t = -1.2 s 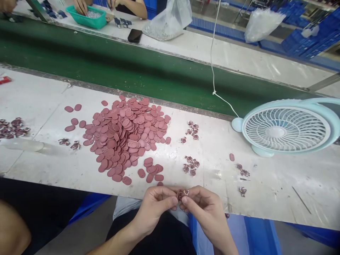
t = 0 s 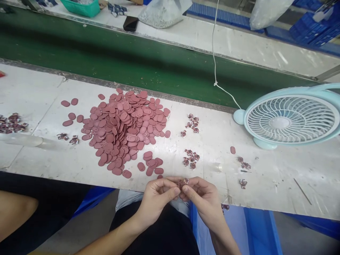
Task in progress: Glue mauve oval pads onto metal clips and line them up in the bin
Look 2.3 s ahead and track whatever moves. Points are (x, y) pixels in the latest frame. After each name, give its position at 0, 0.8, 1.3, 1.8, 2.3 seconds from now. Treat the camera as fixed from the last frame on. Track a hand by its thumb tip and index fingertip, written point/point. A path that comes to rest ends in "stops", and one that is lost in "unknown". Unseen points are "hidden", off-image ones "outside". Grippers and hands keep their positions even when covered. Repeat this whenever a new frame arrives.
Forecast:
mauve oval pad: (182, 185) (271, 234) hidden hidden hidden
small metal clip: (185, 181) (272, 242) hidden hidden hidden
mauve oval pad: hidden hidden (157, 160) (161, 162) (176, 184)
left hand: (181, 189)/(180, 193) (154, 165)/(154, 159) (158, 162)/(153, 159) (163, 167)/(158, 164) (176, 185)/(179, 174)
right hand: (184, 187)/(183, 187) (274, 232)/(269, 232) (233, 210)/(234, 208) (233, 207)/(235, 207) (255, 190)/(234, 182)

